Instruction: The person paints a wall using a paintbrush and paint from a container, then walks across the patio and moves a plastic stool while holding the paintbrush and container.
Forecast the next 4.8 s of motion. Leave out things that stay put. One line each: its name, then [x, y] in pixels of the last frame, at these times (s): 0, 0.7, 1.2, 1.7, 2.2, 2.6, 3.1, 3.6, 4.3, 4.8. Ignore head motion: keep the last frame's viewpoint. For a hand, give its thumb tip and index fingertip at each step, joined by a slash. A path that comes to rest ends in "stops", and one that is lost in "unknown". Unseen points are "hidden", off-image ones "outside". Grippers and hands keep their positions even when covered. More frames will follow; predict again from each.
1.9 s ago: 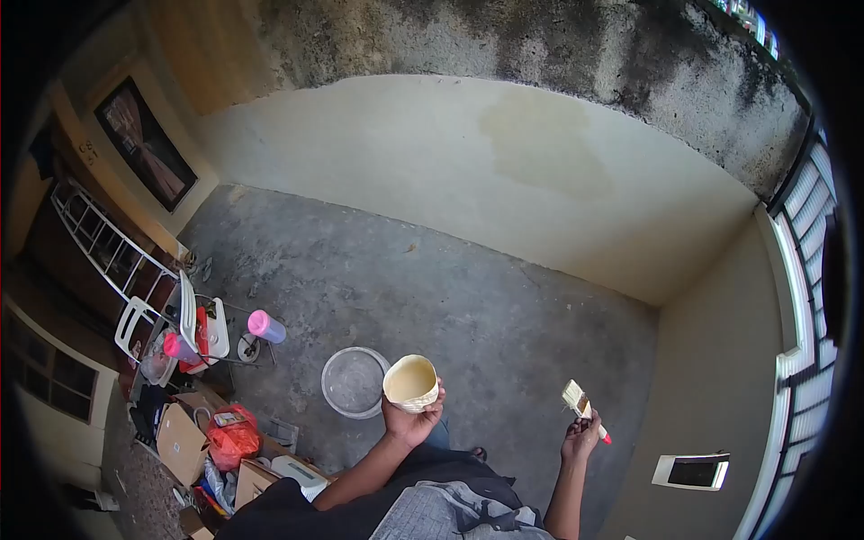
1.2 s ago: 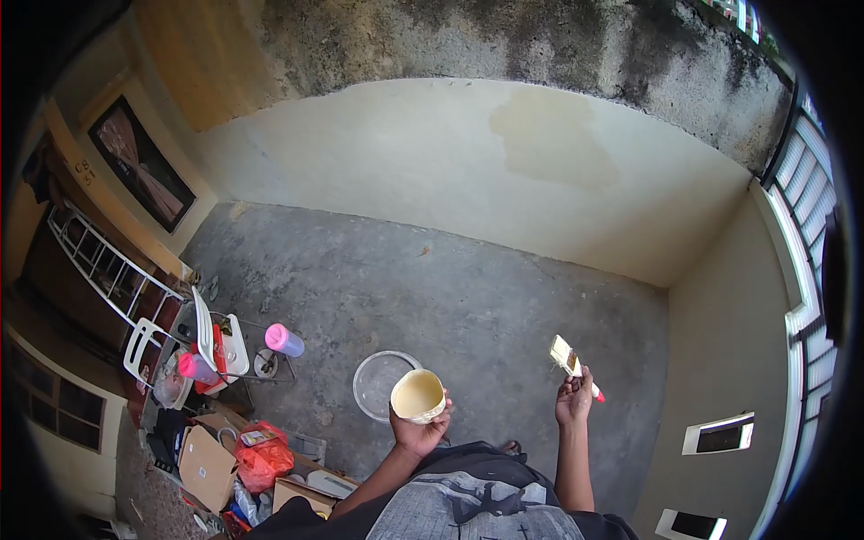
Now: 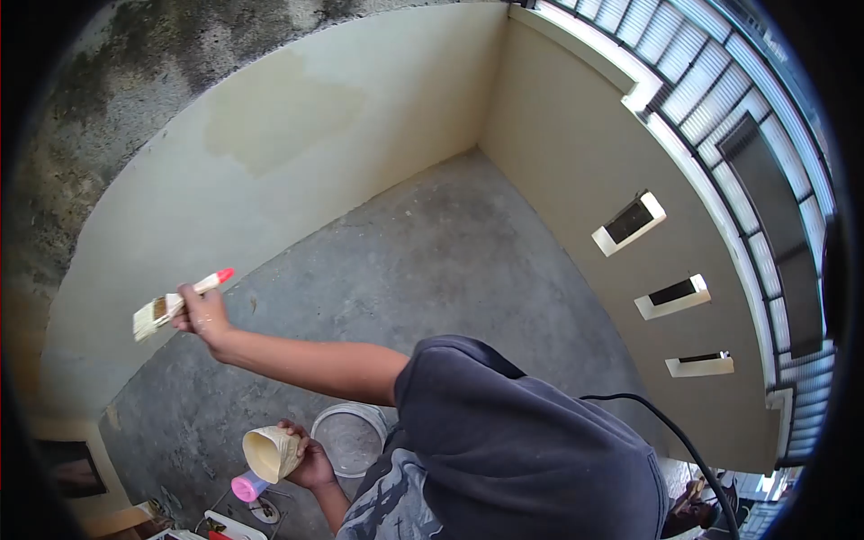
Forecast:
paintbrush with red-tipped handle: [175, 304] [268, 389] [284, 451] [270, 412] [232, 378] [154, 407] [88, 429] [193, 441] [151, 357] [124, 340]
small cream paint container: [273, 452] [244, 500] outside outside [194, 528] [168, 519] [144, 508] [141, 505] [114, 455] [103, 437]
left hand: [267, 451]/[271, 426] [236, 505]/[234, 483] outside/[234, 535] outside/[218, 531] [191, 527]/[192, 509] [171, 511]/[173, 498] [141, 510]/[141, 498] [137, 505]/[138, 494] [111, 456]/[111, 442] [101, 440]/[100, 427]
right hand: [182, 283]/[181, 299] [270, 380]/[270, 385] [287, 447]/[287, 449] [274, 408]/[276, 412] [235, 373]/[230, 376] unknown

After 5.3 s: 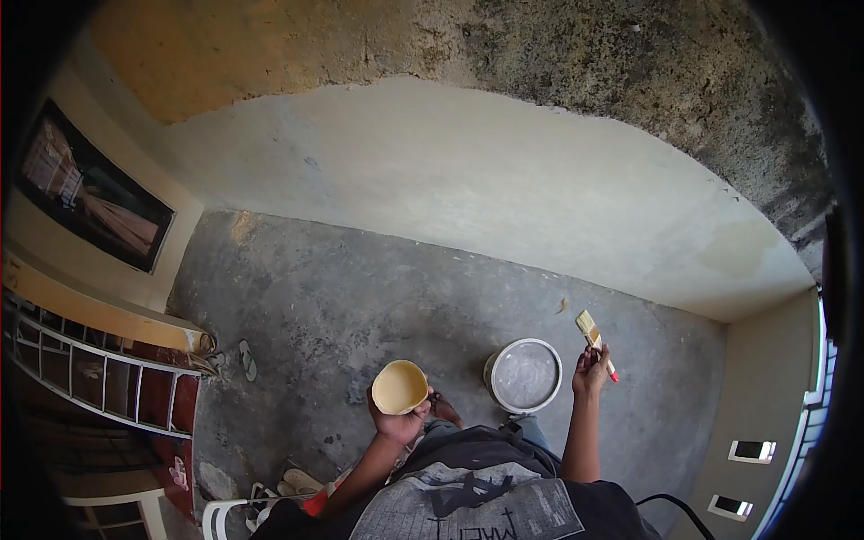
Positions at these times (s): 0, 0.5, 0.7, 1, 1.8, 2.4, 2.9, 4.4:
paintbrush with red-tipped handle: [595, 343] [596, 327] [601, 343] [617, 362] [610, 372] [726, 340] [756, 371] [747, 393]
small cream paint container: [400, 389] [410, 364] [448, 349] [499, 319] [522, 295] [568, 308] [681, 363] [702, 388]
left hand: [378, 382]/[407, 369] [389, 360]/[420, 344] [427, 348]/[462, 328] [497, 315]/[512, 298] [519, 291]/[537, 280] [559, 290]/[584, 300] [677, 344]/[693, 354] [702, 367]/[711, 382]
right hand: [608, 344]/[600, 346] [607, 327]/[598, 328] [610, 341]/[601, 342] [623, 360]/[615, 363] [616, 370]/[611, 373] [731, 354]/[727, 347] [752, 376]/[754, 367] [744, 397]/[746, 391]

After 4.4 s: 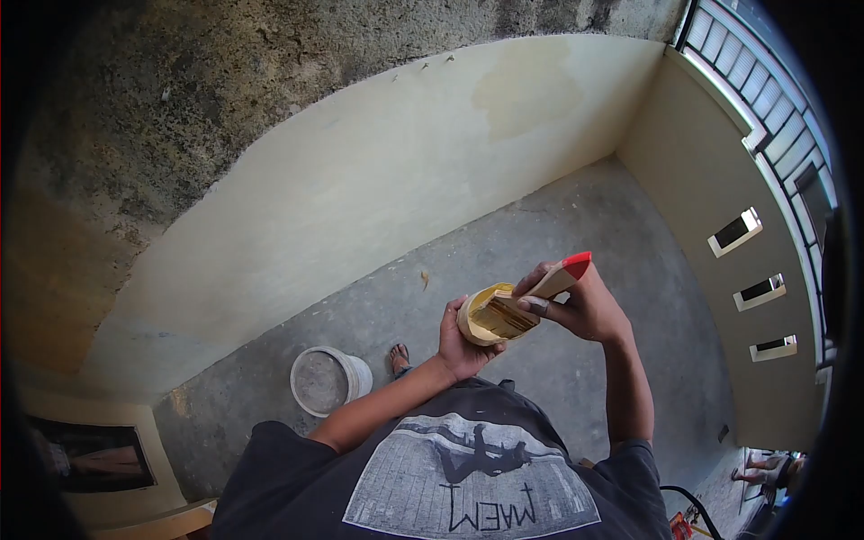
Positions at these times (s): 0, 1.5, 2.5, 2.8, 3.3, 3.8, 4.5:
paintbrush with red-tipped handle: [529, 297] [570, 275] [485, 137] [461, 106] [436, 105] stops
small cream paint container: [487, 316] [486, 299] [391, 167] [377, 157] [379, 168] [386, 162] [395, 160]
left hand: [463, 296]/[501, 298] [457, 284]/[488, 283] [389, 157]/[410, 152] [381, 151]/[393, 147] [378, 163]/[389, 161] [388, 159]/[398, 155] [396, 157]/[406, 153]
right hand: [523, 309]/[525, 295] [581, 267]/[580, 269] [487, 136]/[491, 138] [458, 107]/[465, 105] [433, 109]/[440, 103] stops

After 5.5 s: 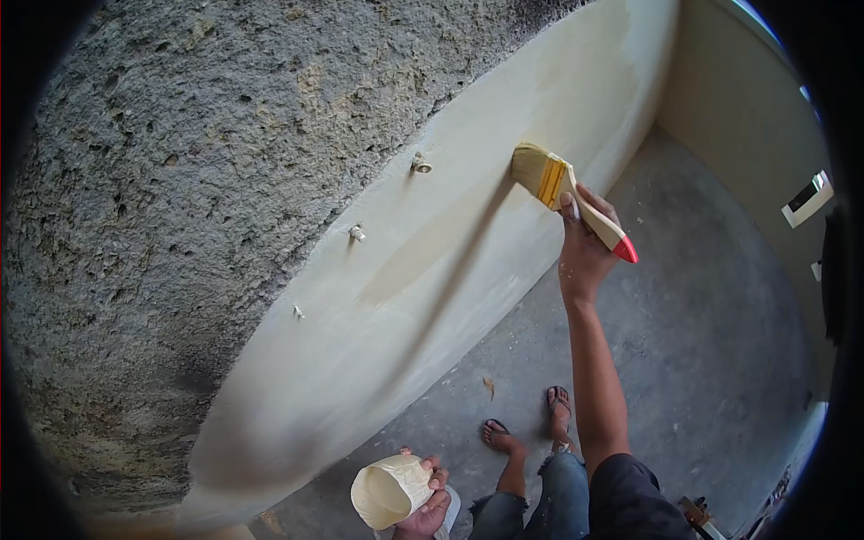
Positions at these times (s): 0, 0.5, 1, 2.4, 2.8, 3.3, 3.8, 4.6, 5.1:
paintbrush with red-tipped handle: [570, 196] [486, 256] [401, 366] [529, 206] [501, 230] [613, 131] [425, 345] [436, 425] hidden
small cream paint container: [391, 491] [394, 494] [395, 492] [412, 485] [416, 488] [423, 505] outside outside outside
left hand: [392, 474]/[411, 452] [386, 475]/[406, 453] [393, 476]/[413, 452] [413, 471]/[433, 443] [414, 474]/[437, 448] [413, 485]/[438, 459] outside/[402, 539] outside outside
right hand: [566, 198]/[575, 189] [480, 264]/[489, 246] [404, 375]/[396, 360] [525, 210]/[528, 194] [497, 241]/[505, 222] [606, 134]/[617, 123] [431, 355]/[430, 338] [425, 436]/[433, 420] unknown

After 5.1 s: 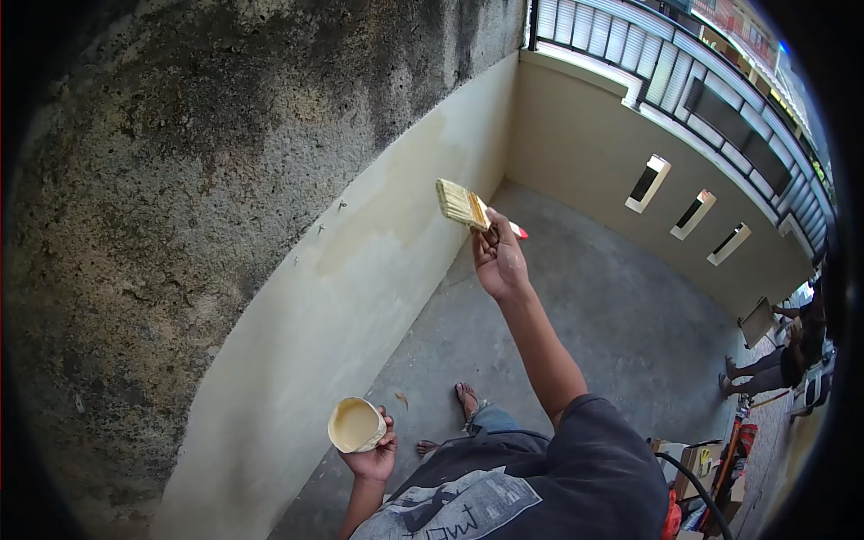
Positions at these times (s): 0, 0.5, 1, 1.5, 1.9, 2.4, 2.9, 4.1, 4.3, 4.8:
paintbrush with red-tipped handle: [477, 213] [532, 340] [618, 345] [659, 368] [632, 390] [629, 402] [634, 407] [637, 379] [641, 385] [631, 398]
small cream paint container: [356, 425] [448, 425] [539, 424] [581, 404] [589, 406] [591, 411] [594, 415] [588, 410] stops
left hand: [335, 424]/[362, 406] [424, 428]/[449, 405] [517, 429]/[543, 403] [557, 405]/[578, 389] [564, 409]/[588, 390] [566, 413]/[591, 395] [570, 416]/[595, 397] [563, 412]/[587, 393] stops
right hand: [494, 213]/[486, 216] [543, 323]/[534, 325] [633, 331]/[619, 335] [661, 368]/[658, 352] [641, 394]/[632, 391] [636, 406]/[630, 401] [639, 408]/[635, 404] [641, 378]/[632, 370] [644, 391]/[638, 382] [634, 405]/[631, 396]

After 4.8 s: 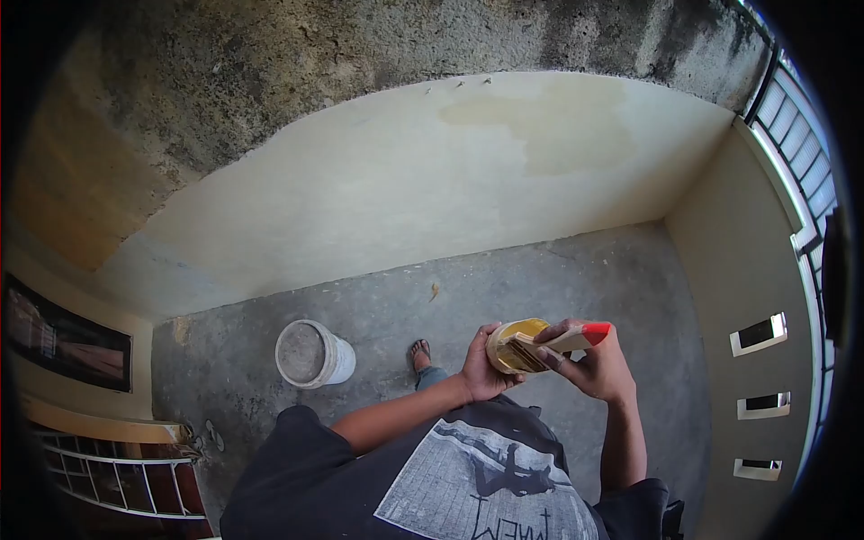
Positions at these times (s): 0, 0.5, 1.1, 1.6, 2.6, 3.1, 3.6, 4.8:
paintbrush with red-tipped handle: [545, 346] [574, 342] [587, 334] [589, 334] [593, 327] [602, 282] [541, 196] [478, 145]
small cream paint container: [516, 347] [511, 347] [513, 336] [516, 332] [519, 323] [514, 284] [468, 188] [424, 185]
left hand: [497, 322]/[530, 332] [491, 323]/[522, 330] [492, 316]/[523, 322] [496, 311]/[526, 317] [497, 304]/[526, 309] [493, 268]/[529, 273] [467, 176]/[490, 180] [425, 182]/[435, 180]
right hand: [541, 357]/[547, 345] [588, 334]/[590, 333] [601, 327]/[603, 328] [601, 330]/[604, 331] [607, 322]/[608, 324] [615, 284]/[610, 286] [545, 196]/[549, 202] [475, 149]/[479, 144]

